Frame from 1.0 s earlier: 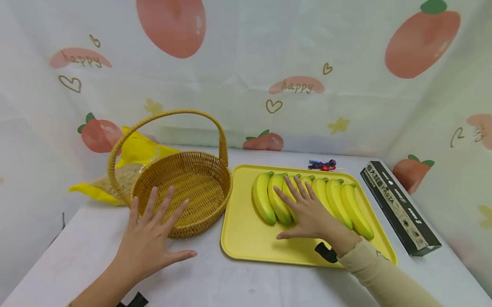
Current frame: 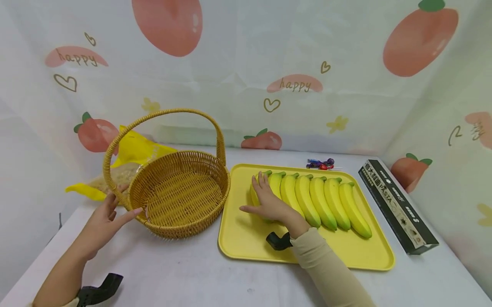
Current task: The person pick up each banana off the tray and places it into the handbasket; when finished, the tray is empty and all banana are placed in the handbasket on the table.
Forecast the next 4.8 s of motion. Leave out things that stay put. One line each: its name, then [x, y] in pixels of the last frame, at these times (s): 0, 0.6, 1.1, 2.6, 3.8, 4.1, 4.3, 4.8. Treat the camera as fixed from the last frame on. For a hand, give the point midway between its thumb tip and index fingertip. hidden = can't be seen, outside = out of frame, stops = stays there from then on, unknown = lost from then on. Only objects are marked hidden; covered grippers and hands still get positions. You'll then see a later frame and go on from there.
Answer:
yellow banana: [256, 196] [255, 195] [250, 192] [246, 185] [174, 191] [168, 193] [162, 197] [153, 207]
left hand: [127, 196] [136, 208] [137, 210] stops
right hand: [245, 192] [246, 190] [245, 191] [245, 191] [173, 201] [166, 199] [156, 204] [151, 209]

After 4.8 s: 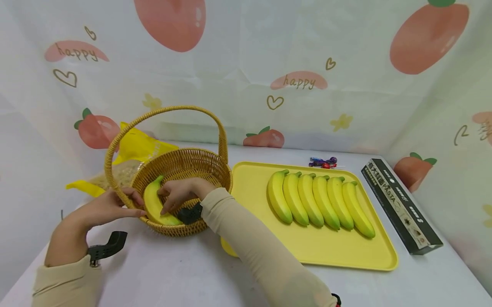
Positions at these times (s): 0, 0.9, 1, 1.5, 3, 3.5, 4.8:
yellow banana: [277, 197] [277, 197] [277, 197] [277, 197] [260, 194] [261, 190] [209, 188]
right hand: [153, 208] [174, 186] [185, 181] [227, 183] [260, 195] [260, 191] [211, 193]

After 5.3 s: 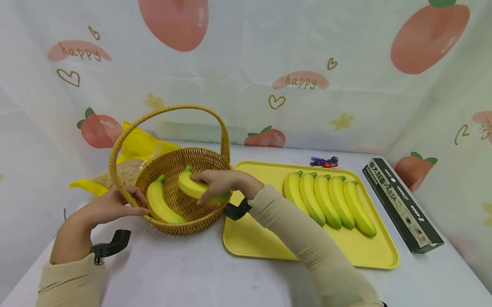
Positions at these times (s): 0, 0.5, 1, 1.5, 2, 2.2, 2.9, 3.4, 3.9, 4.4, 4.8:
yellow banana: [193, 187] [177, 187] [174, 198] stops
right hand: [188, 189] [171, 188] [171, 194] [172, 192] [182, 181] [191, 181] [243, 181] [276, 181] [282, 187] [281, 190] [282, 193]

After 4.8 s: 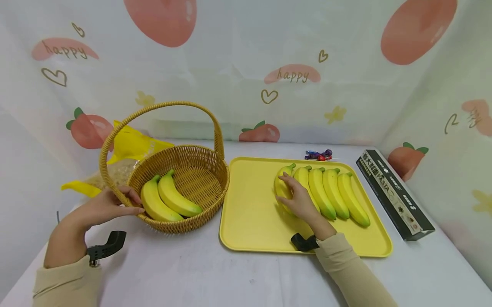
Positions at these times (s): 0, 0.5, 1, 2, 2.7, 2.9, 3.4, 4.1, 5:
yellow banana: [282, 187] [279, 185] [275, 185] [252, 181] [206, 177] [198, 177] [193, 180] [184, 187] [186, 188]
right hand: [277, 188] [279, 190] [277, 190] [256, 189] [210, 183] [200, 180] [188, 184] [184, 186] [197, 188]

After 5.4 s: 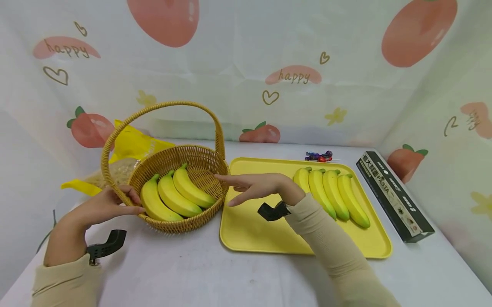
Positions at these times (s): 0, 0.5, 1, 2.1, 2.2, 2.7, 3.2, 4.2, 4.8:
yellow banana: [302, 182] [302, 182] [302, 182] [298, 189] [296, 189] [290, 188] [285, 188] [269, 184] [238, 179]
right hand: [219, 191] [257, 186] [290, 175] [291, 189] [289, 191] [288, 194] [287, 194] [272, 192] [244, 188]

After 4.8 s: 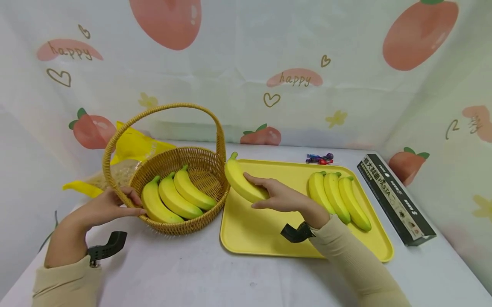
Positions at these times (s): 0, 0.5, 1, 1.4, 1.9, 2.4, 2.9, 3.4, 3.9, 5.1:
yellow banana: [238, 181] [204, 184] [174, 189] [159, 191] [147, 202] stops
left hand: [138, 211] [138, 211] [139, 209] [139, 202] [138, 194] [140, 197] stops
right hand: [245, 190] [212, 192] [179, 194] [160, 195] [149, 203] [147, 201] [167, 192] [200, 184] [234, 193] [314, 181]

